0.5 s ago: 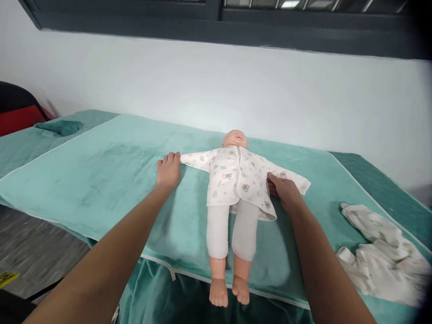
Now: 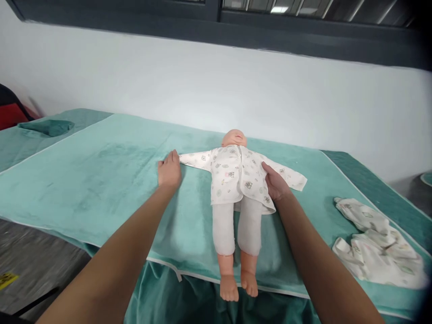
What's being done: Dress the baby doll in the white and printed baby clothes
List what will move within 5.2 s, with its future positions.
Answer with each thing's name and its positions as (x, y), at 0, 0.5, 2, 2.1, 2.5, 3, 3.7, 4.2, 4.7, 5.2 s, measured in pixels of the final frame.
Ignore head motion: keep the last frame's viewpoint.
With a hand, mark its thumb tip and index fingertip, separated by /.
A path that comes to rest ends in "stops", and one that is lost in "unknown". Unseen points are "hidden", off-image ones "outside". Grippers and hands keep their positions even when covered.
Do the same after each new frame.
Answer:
baby doll: (237, 200) (235, 180) (275, 185) stops
white printed baby shirt: (240, 176) (238, 160) (248, 155) stops
white printed baby pants: (378, 245) (378, 245) (378, 245) (381, 240) (338, 276) (255, 277) outside outside outside hidden
left hand: (173, 164)/(176, 150) (176, 156)/(177, 144) (241, 218)/(242, 201) (252, 230)/(251, 210) (277, 246)/(274, 232) (249, 238)/(244, 203) (336, 307)/(315, 229) (355, 308)/(333, 238) (307, 252)/(289, 217) unknown
right hand: (260, 163)/(249, 165) (261, 152)/(252, 151) (349, 264)/(356, 247) (352, 261)/(357, 248) outside/(335, 315) unknown

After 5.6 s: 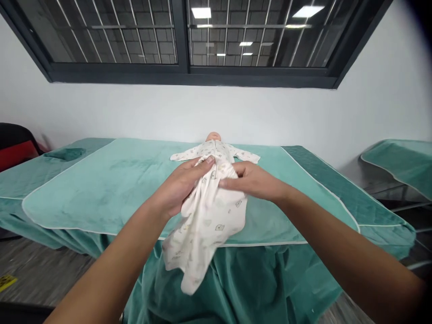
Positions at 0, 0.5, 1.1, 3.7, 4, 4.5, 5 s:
white printed baby pants: (208, 219) (210, 215) (212, 215) hidden hidden (184, 207) (202, 226)
left hand: (217, 160)/(223, 168) (219, 173)/(223, 167) (207, 182)/(214, 175) unknown
right hand: (221, 182)/(220, 185) (216, 188)/(215, 195) (219, 205)/(211, 206) unknown

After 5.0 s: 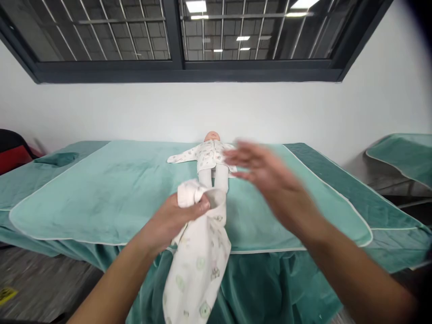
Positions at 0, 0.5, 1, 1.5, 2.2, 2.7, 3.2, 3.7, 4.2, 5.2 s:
baby doll: (213, 166) (213, 166) (213, 166) (213, 166) (213, 166) (213, 166) (218, 163) (216, 153) stops
white printed baby pants: (198, 252) (207, 207) (209, 217) (208, 214) (214, 226) (215, 217) (216, 202) (216, 186) (218, 185) (215, 178)
left hand: (209, 203)/(210, 203) (218, 196)/(223, 184) (214, 215)/(217, 213) (214, 197)/(216, 193) (216, 219)/(219, 217) (218, 197)/(218, 200) (225, 191)/(228, 185) (216, 165)/(219, 161) (223, 170)/(221, 169) (218, 164)/(218, 165)
right hand: (235, 174)/(223, 165) (232, 152)/(235, 165) (217, 196)/(227, 190) (218, 188)/(212, 190) (220, 206)/(215, 204) (228, 202)/(225, 197) (232, 187)/(231, 183) (232, 175)/(232, 178) (237, 172)/(236, 169) (220, 158)/(219, 159)

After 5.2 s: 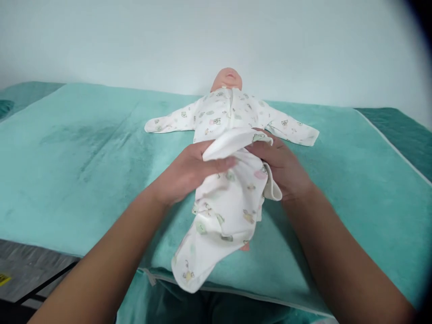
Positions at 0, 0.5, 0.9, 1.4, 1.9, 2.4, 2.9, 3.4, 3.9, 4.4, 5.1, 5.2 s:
baby doll: (228, 119) (228, 119) (228, 119) (228, 119) (228, 119) (228, 119) (228, 119) (227, 151) (225, 146) (223, 143) stops
white printed baby shirt: (229, 112) (229, 112) (229, 112) (229, 112) (229, 112) (229, 112) (229, 112) (229, 112) (229, 112) (229, 112) (241, 118) (241, 119)
white printed baby pants: (226, 198) (223, 193) (220, 191) (233, 197) (227, 210) (223, 252) (209, 236) (200, 215) (203, 189) (219, 200) stops
left hand: (239, 161)/(235, 157) (236, 183)/(234, 170) (229, 135)/(233, 137) (234, 181)/(229, 167) (214, 198)/(212, 175) (215, 261)/(199, 230) (194, 237)/(190, 215) (184, 180)/(181, 191) (190, 153)/(182, 163) (183, 146)/(184, 151) (187, 117)/(184, 122) (157, 117)/(159, 124)
right hand: (246, 142)/(242, 145) (239, 164)/(232, 148) (237, 188)/(225, 175) (240, 161)/(222, 145) (222, 187)/(212, 179) (229, 210)/(238, 210) (217, 203)/(226, 209) (212, 218)/(206, 198) (214, 189)/(218, 194) (244, 143)/(246, 145) (288, 119)/(291, 129) (315, 121)/(317, 129)

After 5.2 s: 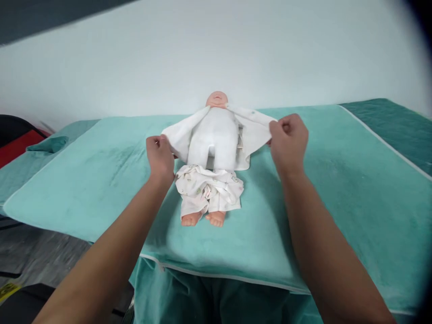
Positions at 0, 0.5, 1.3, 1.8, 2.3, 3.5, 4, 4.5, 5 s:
white printed baby pants: (210, 190) (210, 190) (210, 190) (210, 190) (203, 196) (210, 173) (210, 175) (212, 170) (213, 168)
left hand: (161, 136)/(163, 140) (175, 153)/(174, 150) (179, 130)/(176, 132) (190, 157)/(191, 157) (179, 179)/(179, 182) (193, 123)/(188, 133) (189, 142)/(188, 145) (189, 135)/(189, 129) (191, 120)/(188, 120)
right hand: (274, 124)/(277, 130) (269, 139)/(269, 136) (241, 132)/(246, 120) (222, 163)/(230, 169) (220, 189)/(222, 180) (223, 122)/(227, 132) (226, 149)/(224, 144) (229, 131)/(232, 130) (231, 117)/(230, 122)

